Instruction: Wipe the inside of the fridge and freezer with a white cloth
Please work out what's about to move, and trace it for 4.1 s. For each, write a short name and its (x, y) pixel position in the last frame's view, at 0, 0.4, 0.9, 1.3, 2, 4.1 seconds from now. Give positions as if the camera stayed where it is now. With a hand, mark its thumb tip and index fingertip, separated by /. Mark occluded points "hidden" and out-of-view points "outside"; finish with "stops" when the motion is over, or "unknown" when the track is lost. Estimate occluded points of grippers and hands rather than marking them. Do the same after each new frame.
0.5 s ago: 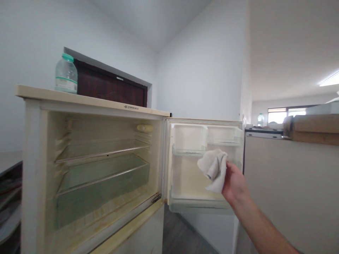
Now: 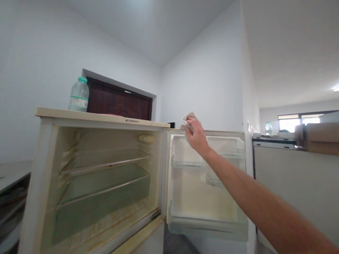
white cloth: (189, 121) (182, 130) (176, 125) (183, 118) (200, 136) (281, 232)
right hand: (187, 128)/(182, 123) (187, 131)/(181, 128) (178, 130)/(173, 126) (185, 119)/(181, 114) (205, 137)/(203, 136) (281, 220)/(282, 226)

